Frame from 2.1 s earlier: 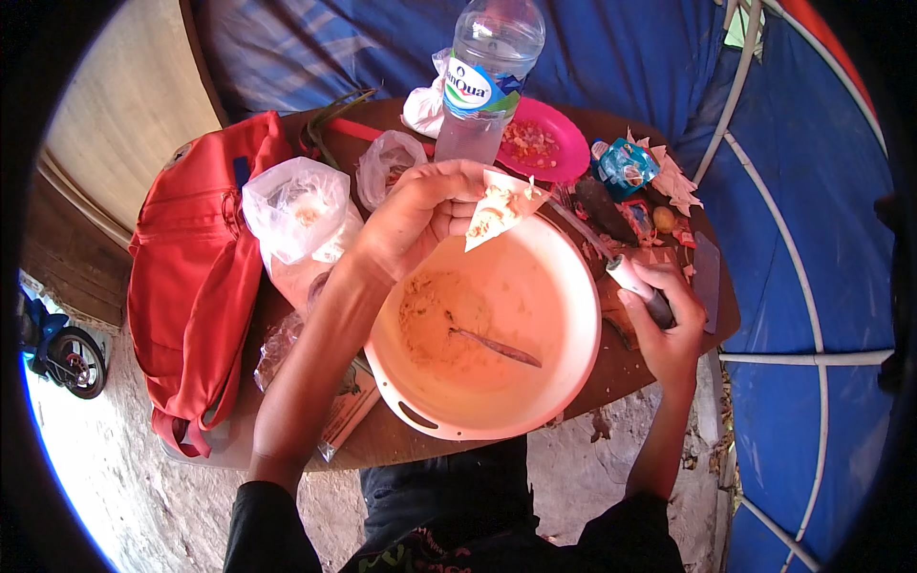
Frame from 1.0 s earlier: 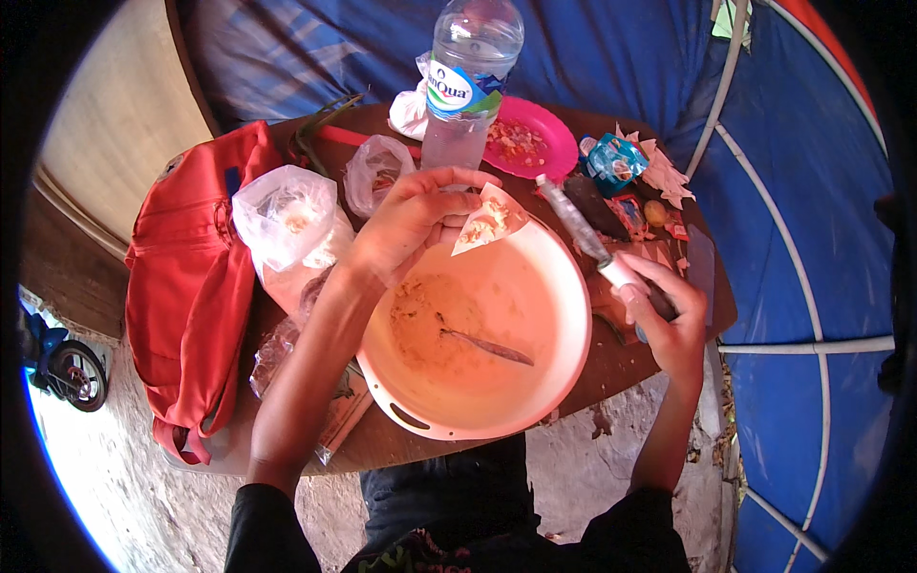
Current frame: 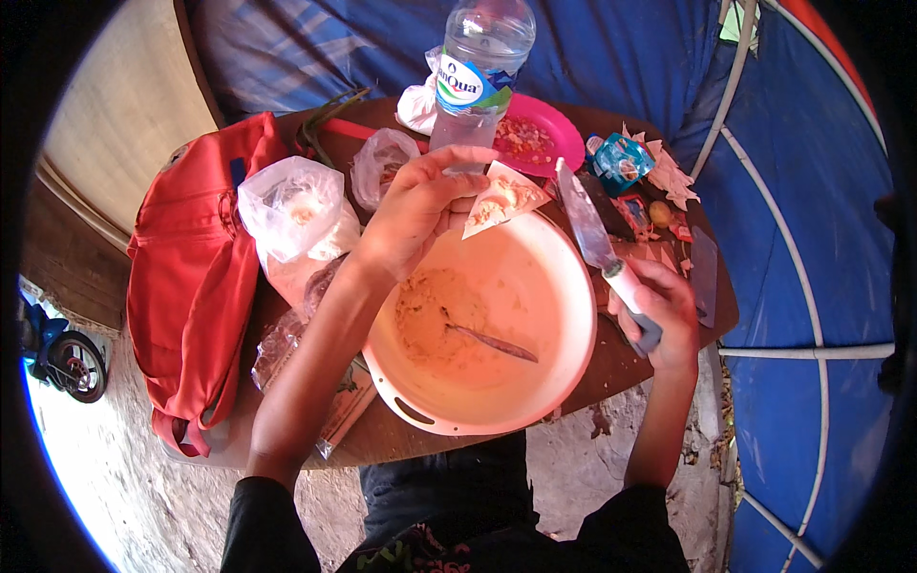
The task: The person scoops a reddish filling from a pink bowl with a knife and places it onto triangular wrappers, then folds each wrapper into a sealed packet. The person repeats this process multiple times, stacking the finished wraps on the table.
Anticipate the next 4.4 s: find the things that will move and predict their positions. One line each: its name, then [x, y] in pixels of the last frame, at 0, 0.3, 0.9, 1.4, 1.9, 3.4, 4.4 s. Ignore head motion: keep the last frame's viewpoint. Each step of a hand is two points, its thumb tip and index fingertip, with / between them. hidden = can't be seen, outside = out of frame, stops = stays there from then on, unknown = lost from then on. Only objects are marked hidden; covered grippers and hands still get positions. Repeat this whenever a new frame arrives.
knife with pink and grey handle: [612, 268] [561, 273] [580, 273] [588, 271] [607, 282] hidden hidden
triangular wrapper with filling: [502, 199] [501, 201] [496, 192] [494, 196] [471, 192] [463, 156] [491, 137]
left hand: [475, 182]/[490, 157] [477, 185]/[492, 167] [469, 174]/[481, 149] [475, 177]/[485, 152] [449, 174]/[458, 156] [425, 134]/[444, 126] [459, 149]/[485, 124]
right hand: [637, 289]/[612, 259] [587, 294]/[572, 268] [609, 287]/[586, 263] [618, 280]/[589, 264] [618, 306]/[623, 285] [504, 150]/[489, 120] [520, 150]/[524, 87]

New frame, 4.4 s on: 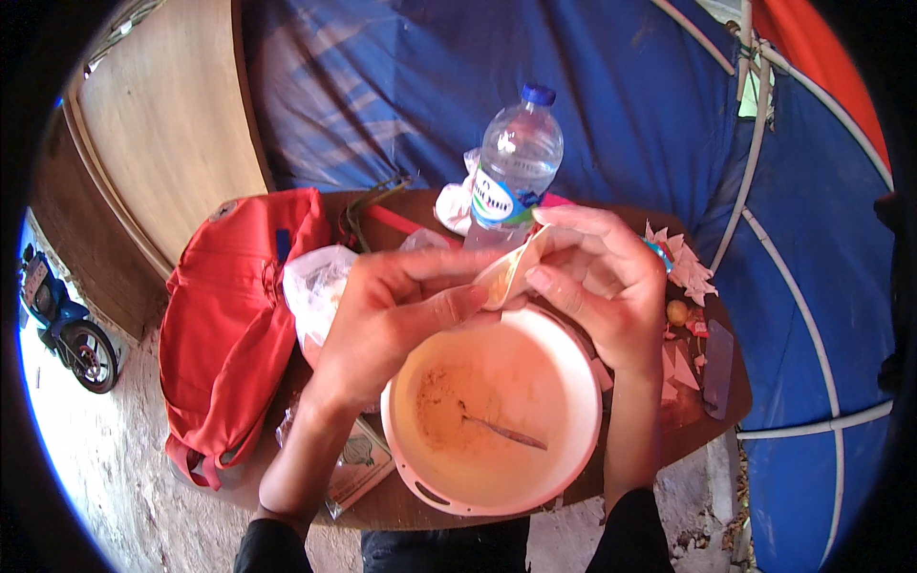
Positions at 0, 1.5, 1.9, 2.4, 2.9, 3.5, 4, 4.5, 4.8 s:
triangular wrapper with filling: [512, 272] [494, 290] [480, 319] [486, 319] [497, 300] [503, 301] [496, 301] [489, 298] [484, 298]
left hand: [484, 284]/[509, 257] [466, 273]/[489, 262] [473, 280]/[485, 273] [478, 288]/[486, 277] [498, 316]/[490, 242] [489, 322]/[483, 289] [493, 331]/[487, 284] [485, 327]/[477, 283] [483, 320]/[476, 279]
right hand: [536, 285]/[543, 226] [526, 293]/[532, 274] [515, 307]/[518, 292] [506, 316]/[517, 298] [514, 305]/[510, 281] [524, 311]/[519, 283] [519, 318]/[516, 281] [526, 309]/[542, 285] [520, 308]/[527, 292]

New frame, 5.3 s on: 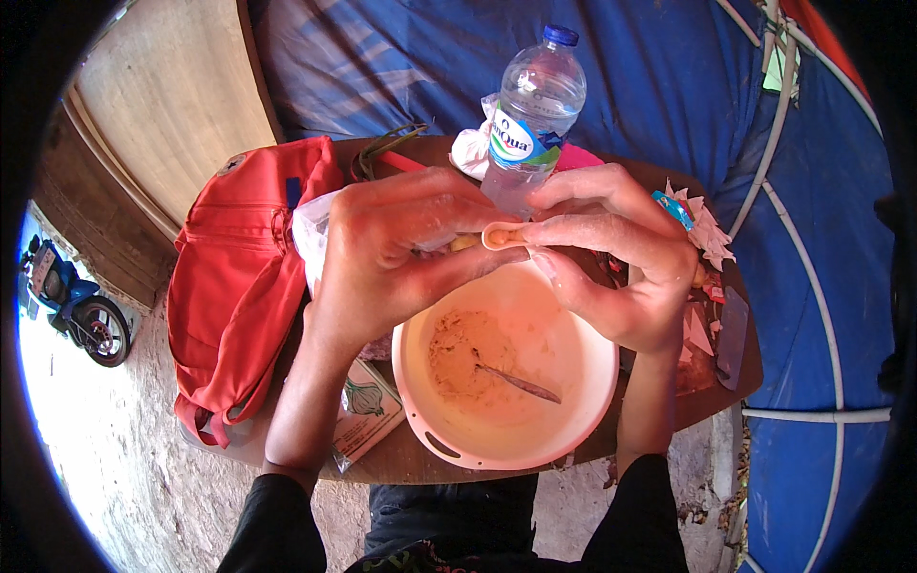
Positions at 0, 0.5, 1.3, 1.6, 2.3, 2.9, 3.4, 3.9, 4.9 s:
triangular wrapper with filling: [506, 236] [520, 241] [514, 249] [512, 244] [547, 187] [735, 228] [718, 239] hidden hidden
left hand: [502, 251]/[504, 217] [506, 260]/[505, 223] [512, 229]/[518, 215] [507, 222]/[511, 204] [489, 193]/[497, 172] [478, 208]/[431, 246] [501, 234]/[471, 256] [500, 220]/[473, 247] [507, 224]/[478, 248]
right hand: [542, 248]/[542, 228] [543, 249]/[539, 225] [517, 260]/[521, 238] [519, 258]/[519, 243] [571, 219]/[559, 197] [732, 234]/[729, 232] [694, 320]/[696, 318] [671, 334]/[681, 341] [695, 336]/[700, 336]

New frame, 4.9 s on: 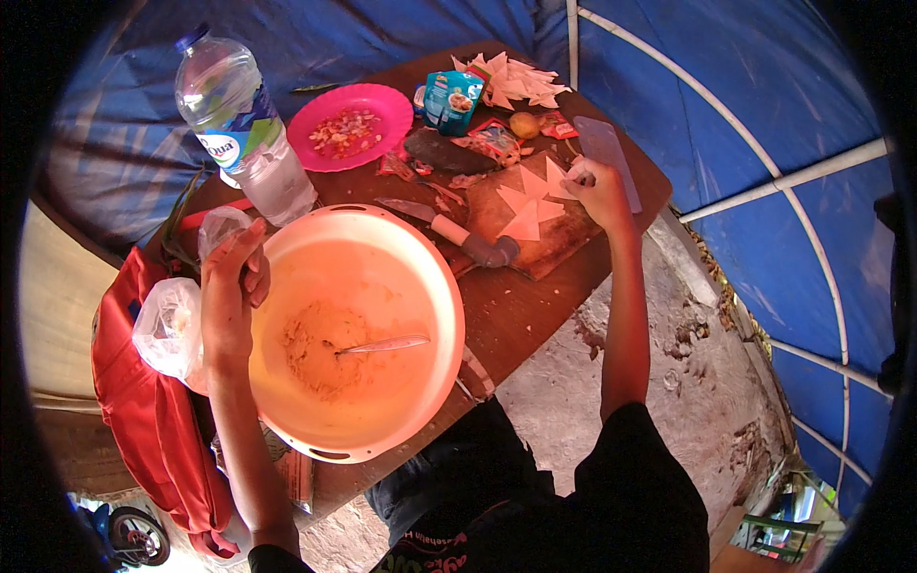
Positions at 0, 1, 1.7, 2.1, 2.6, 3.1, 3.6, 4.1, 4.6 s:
plain triangular wrapper: [559, 179] [596, 185] [324, 294] [341, 237] [514, 176] [508, 177] [490, 182] [503, 188] [521, 200]
plain triangular wrapper: [533, 182] [533, 182] [533, 182] [533, 182] hidden hidden hidden [556, 182] [558, 178]
left hand: [255, 224]/[246, 264] [262, 227]/[253, 267] [322, 271]/[320, 265] [313, 214]/[327, 232] [488, 150]/[501, 159] [490, 150]/[493, 149] [473, 183]/[478, 169] [484, 176]/[486, 160] [557, 192]/[541, 185]
right hand: [563, 184]/[569, 181] [607, 177]/[585, 163] [401, 253]/[395, 238] [534, 215]/[547, 214] [536, 209]/[564, 148] [540, 205]/[534, 184] [531, 195]/[530, 189] [566, 165]/[569, 161] [569, 163]/[560, 165]

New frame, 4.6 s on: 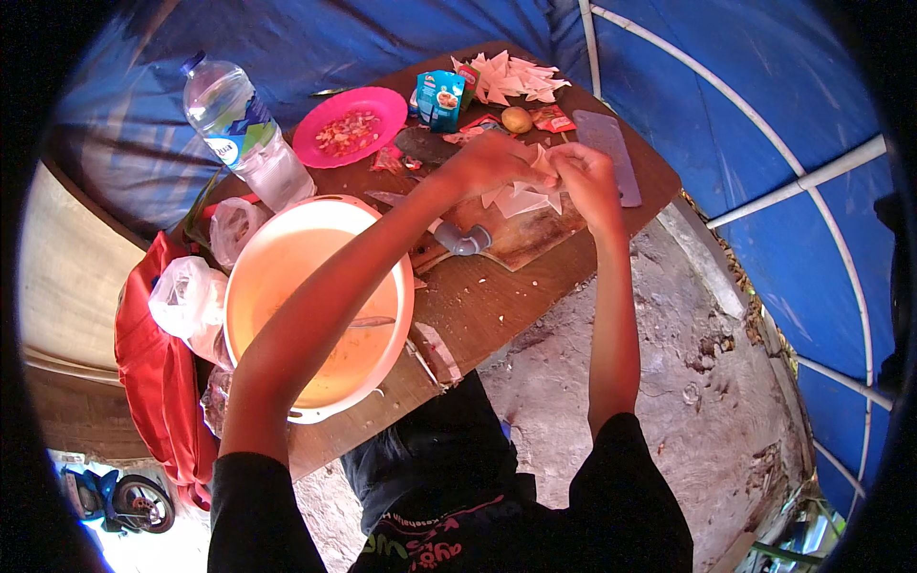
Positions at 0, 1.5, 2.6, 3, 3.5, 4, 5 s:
plain triangular wrapper: [542, 169] [548, 183] [523, 178] [531, 177] [540, 176] [532, 174] [520, 151]
left hand: [539, 182]/[526, 176] [491, 130]/[503, 141] [530, 144]/[543, 159] [501, 128]/[525, 135] [522, 174]/[512, 158] [513, 172]/[489, 161] [519, 126]/[535, 135]
right hand: [552, 153]/[545, 156] [566, 160]/[560, 144] [540, 161]/[541, 147] [513, 173]/[529, 127] [550, 181]/[568, 179] [534, 188]/[548, 182] [546, 140]/[565, 110]

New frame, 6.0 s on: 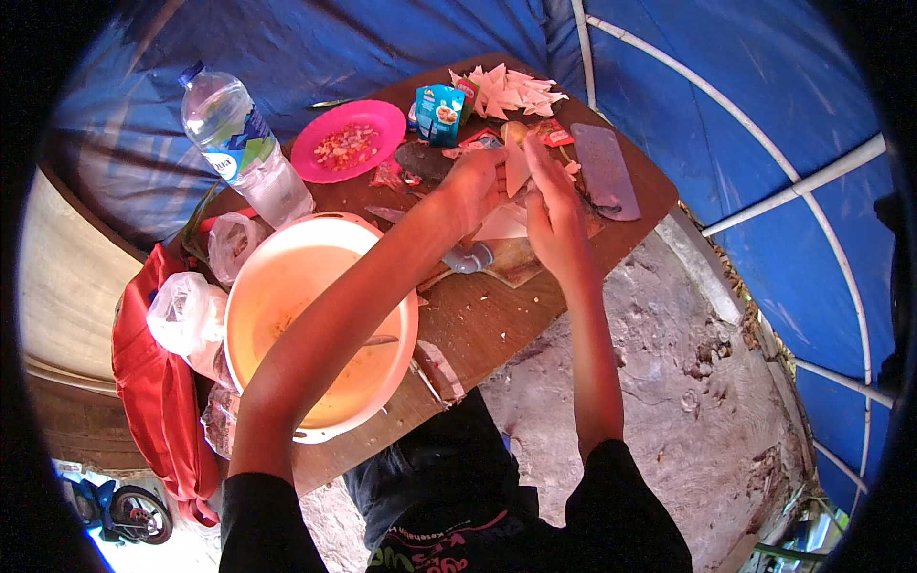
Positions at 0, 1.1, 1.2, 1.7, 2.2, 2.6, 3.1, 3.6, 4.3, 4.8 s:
plain triangular wrapper: [516, 168] [540, 194] [546, 181] [547, 171] [547, 161] [534, 182] stops
plain triangular wrapper: [528, 217] [528, 217] [528, 217] [528, 217] [528, 217] [528, 217] [531, 203] [530, 165] [526, 174] [364, 159]
left hand: [507, 141]/[529, 151] [542, 187]/[536, 176] [541, 186]/[534, 180] [517, 167]/[530, 162] [524, 173]/[536, 166] [440, 175]/[441, 175] [483, 184]/[487, 160] [524, 147]/[532, 150] [520, 158]/[532, 160] [361, 134]/[379, 135]
right hand: [530, 188]/[528, 141] [556, 173]/[558, 170] [562, 166]/[562, 164] [527, 187]/[530, 144] [558, 158]/[552, 157] [537, 216]/[545, 204] [543, 188]/[548, 185] [549, 179]/[562, 132] [565, 178]/[568, 135] [486, 242]/[492, 216]

